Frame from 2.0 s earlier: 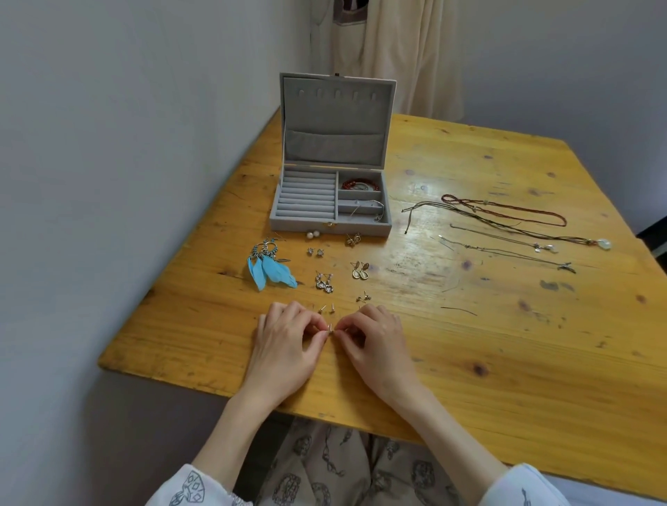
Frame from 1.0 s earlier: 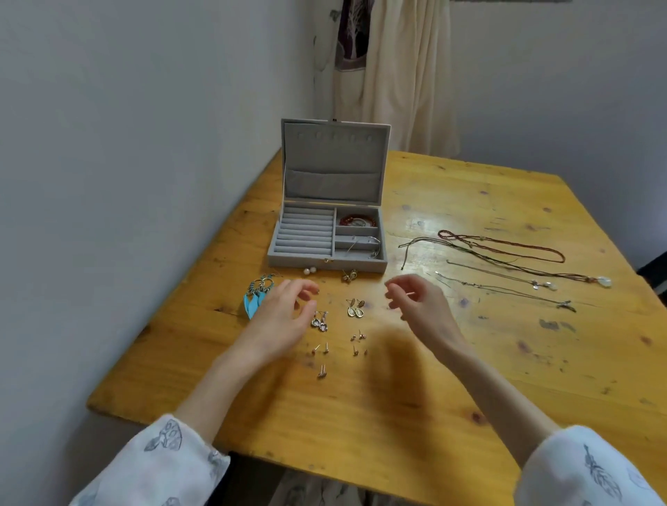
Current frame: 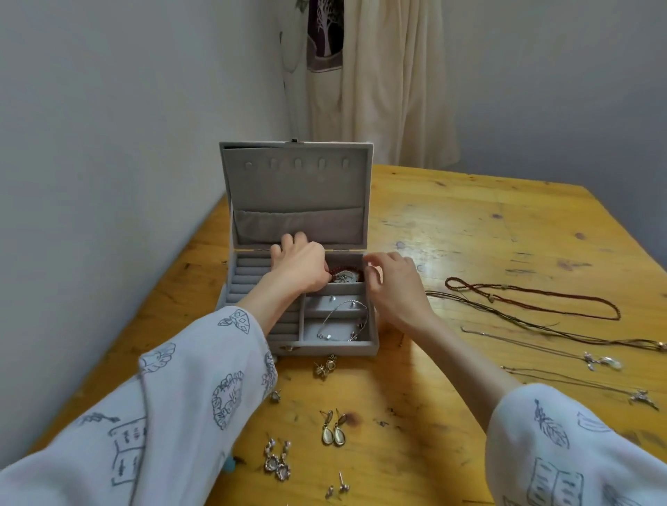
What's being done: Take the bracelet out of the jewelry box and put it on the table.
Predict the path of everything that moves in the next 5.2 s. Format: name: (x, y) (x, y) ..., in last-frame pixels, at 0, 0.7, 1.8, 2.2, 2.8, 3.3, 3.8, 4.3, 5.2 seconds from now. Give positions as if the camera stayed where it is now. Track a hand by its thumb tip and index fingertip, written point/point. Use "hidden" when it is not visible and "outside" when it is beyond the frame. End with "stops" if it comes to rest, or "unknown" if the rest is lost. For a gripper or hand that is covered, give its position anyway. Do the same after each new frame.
red beaded bracelet: (344, 273) (404, 319) (463, 413) (468, 427) (466, 444) stops
pale cord bracelet with red beads: (346, 278) (346, 278) (346, 278) (346, 278) (346, 278) (346, 276) (355, 260) (410, 305) (589, 476)
left hand: (330, 269)/(325, 266) (383, 310)/(396, 301) (441, 383)/(438, 376) (452, 429)/(453, 397) (415, 350)/(421, 336) (344, 262)/(340, 259) (353, 238)/(354, 242) (376, 275)/(384, 276) (563, 437)/(558, 436)
right hand: (369, 262)/(364, 251) (423, 321)/(421, 316) (482, 398)/(479, 388) (477, 438)/(477, 403) (449, 367)/(444, 337) (357, 294)/(365, 261) (356, 265)/(349, 248) (420, 309)/(411, 311) (605, 457)/(601, 460)

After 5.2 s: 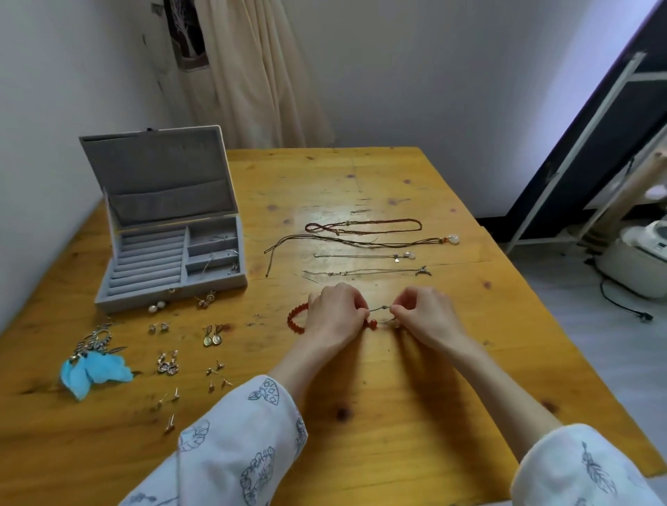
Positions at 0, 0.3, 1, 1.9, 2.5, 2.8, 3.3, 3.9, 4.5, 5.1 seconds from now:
thin chain bracelet: hidden hidden (206, 233) (224, 237) (219, 235) (260, 276) (391, 298) (446, 311) (442, 316) (442, 316)
left hand: (366, 300)/(368, 303) (368, 298)/(363, 293) (200, 255)/(209, 250) (216, 230)/(220, 229) (224, 216)/(227, 214) (257, 254)/(269, 240) (370, 306)/(374, 297) (424, 305)/(424, 307) (381, 271)/(383, 271) (205, 252)/(207, 246)
right hand: (392, 305)/(391, 309) (389, 302)/(396, 301) (233, 253)/(234, 239) (235, 245)/(234, 219) (232, 241)/(214, 243) (270, 271)/(266, 277) (405, 287)/(402, 291) (459, 303)/(461, 307) (414, 272)/(413, 275) (236, 255)/(234, 233)

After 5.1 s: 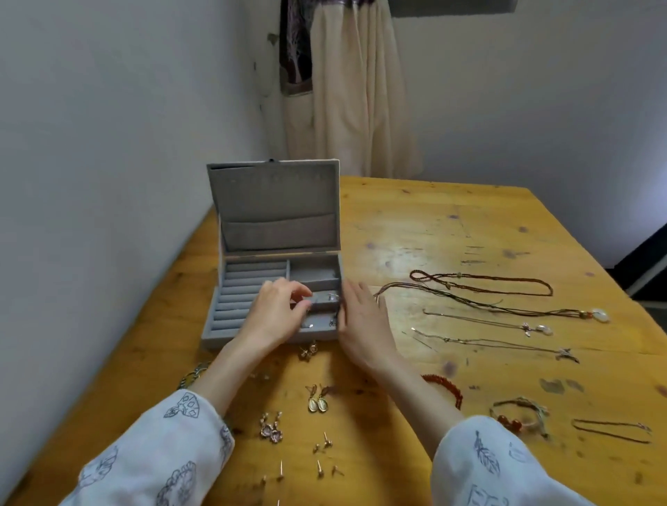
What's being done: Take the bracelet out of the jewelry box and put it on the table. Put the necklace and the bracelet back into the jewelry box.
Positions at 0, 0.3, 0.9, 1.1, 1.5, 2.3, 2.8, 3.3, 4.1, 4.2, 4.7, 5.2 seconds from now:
silver charm bracelet: (323, 308) (324, 300) (371, 326) (408, 387) (474, 486) (488, 489) (484, 491) (490, 496) stops
brown braided cord necklace: (480, 284) (480, 284) (480, 284) (480, 284) (480, 284) (480, 284) (480, 284) (480, 284) (467, 281) (464, 281) (465, 238) (411, 260)
left hand: (310, 294)/(310, 286) (315, 288)/(316, 289) (355, 309)/(363, 305) (387, 374)/(385, 367) (443, 479)/(441, 472) outside/(463, 441) outside/(461, 469) (452, 374)/(447, 344) (421, 331)/(408, 296) (422, 331)/(408, 295) (455, 246)/(417, 196) (305, 163)/(324, 181)
right hand: (342, 302)/(340, 275) (344, 307)/(341, 276) (362, 355)/(353, 350) (427, 407)/(422, 398) (514, 497)/(514, 500) (536, 493)/(518, 463) (519, 505)/(517, 487) (524, 371)/(512, 354) (474, 272)/(469, 268) (473, 271)/(465, 267) (464, 195)/(462, 199) (428, 249)/(424, 281)

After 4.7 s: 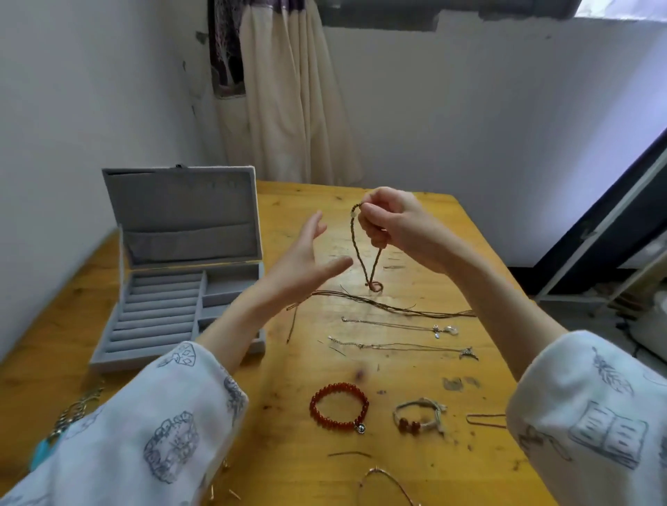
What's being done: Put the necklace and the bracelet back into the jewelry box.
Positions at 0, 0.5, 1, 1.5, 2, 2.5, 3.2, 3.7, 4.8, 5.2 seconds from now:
brown braided cord necklace: (366, 247) (276, 277) (206, 339) (213, 358) (178, 408) (198, 376) (215, 372) (190, 380) (222, 216) (230, 212)
left hand: (357, 255)/(325, 205) (148, 176)/(186, 193) (173, 342)/(192, 329) (169, 393)/(187, 384) (141, 345)/(154, 337) (162, 365)/(171, 363) (164, 363)/(171, 358) (199, 376)/(196, 350) (202, 205)/(202, 193) (231, 209)/(231, 192)
right hand: (362, 205)/(359, 210) (295, 263)/(297, 295) (210, 273)/(170, 293) (235, 271)/(207, 303) (190, 345)/(176, 403) (220, 314)/(217, 362) (223, 338)/(212, 369) (191, 339)/(176, 381) (220, 209)/(216, 213) (224, 194)/(225, 201)

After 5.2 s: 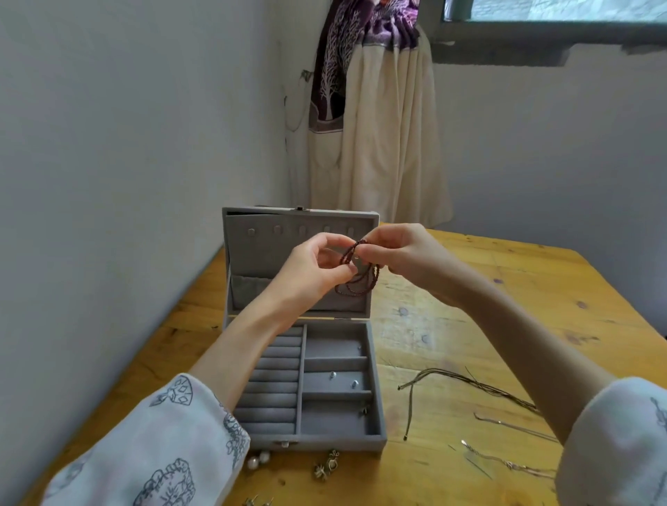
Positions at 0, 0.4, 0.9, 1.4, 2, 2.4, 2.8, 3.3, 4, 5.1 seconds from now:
brown braided cord necklace: (359, 268) (340, 253) (353, 242) (351, 240) (351, 249) (351, 249) (351, 251) stops
left hand: (357, 264)/(359, 244) (313, 242)/(305, 228) (347, 239)/(341, 235) (339, 217)/(336, 222) (345, 228)/(342, 233) (343, 217)/(341, 228) (342, 243)/(338, 243) (328, 268)/(323, 249) (469, 465)/(461, 403) (545, 468)/(529, 401)
right hand: (353, 247)/(353, 255) (352, 257)/(354, 269) (362, 226)/(363, 237) (363, 225)/(363, 241) (363, 236)/(359, 252) (365, 233)/(362, 251) (356, 248)/(359, 259) (374, 278)/(373, 262) (555, 417)/(541, 399) (536, 411)/(542, 435)

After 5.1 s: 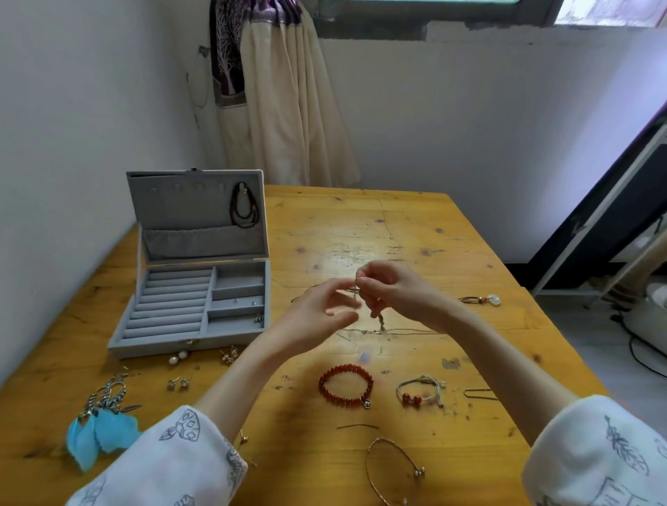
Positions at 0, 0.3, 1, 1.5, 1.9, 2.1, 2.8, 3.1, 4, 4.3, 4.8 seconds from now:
thin chain necklace with pale pendant: (377, 311) (347, 297) (222, 304) (235, 320) (260, 324) (241, 308) (205, 199) (222, 182) (222, 194) (222, 197) (221, 205)
left hand: (361, 312)/(360, 280) (323, 302)/(333, 307) (174, 265)/(195, 273) (211, 338)/(220, 334) (235, 350)/(253, 337) (224, 301)/(236, 293) (196, 191)/(199, 196) (205, 173)/(207, 190) (195, 202)/(198, 219) (197, 208)/(197, 221) (199, 221)/(198, 222)
right hand: (354, 279)/(352, 290) (341, 284)/(342, 294) (253, 357)/(245, 358) (243, 317)/(228, 316) (271, 297)/(256, 291) (240, 299)/(225, 300) (211, 201)/(207, 209) (231, 181)/(227, 190) (236, 201)/(229, 218) (234, 211)/(226, 205) (221, 215)/(218, 212)

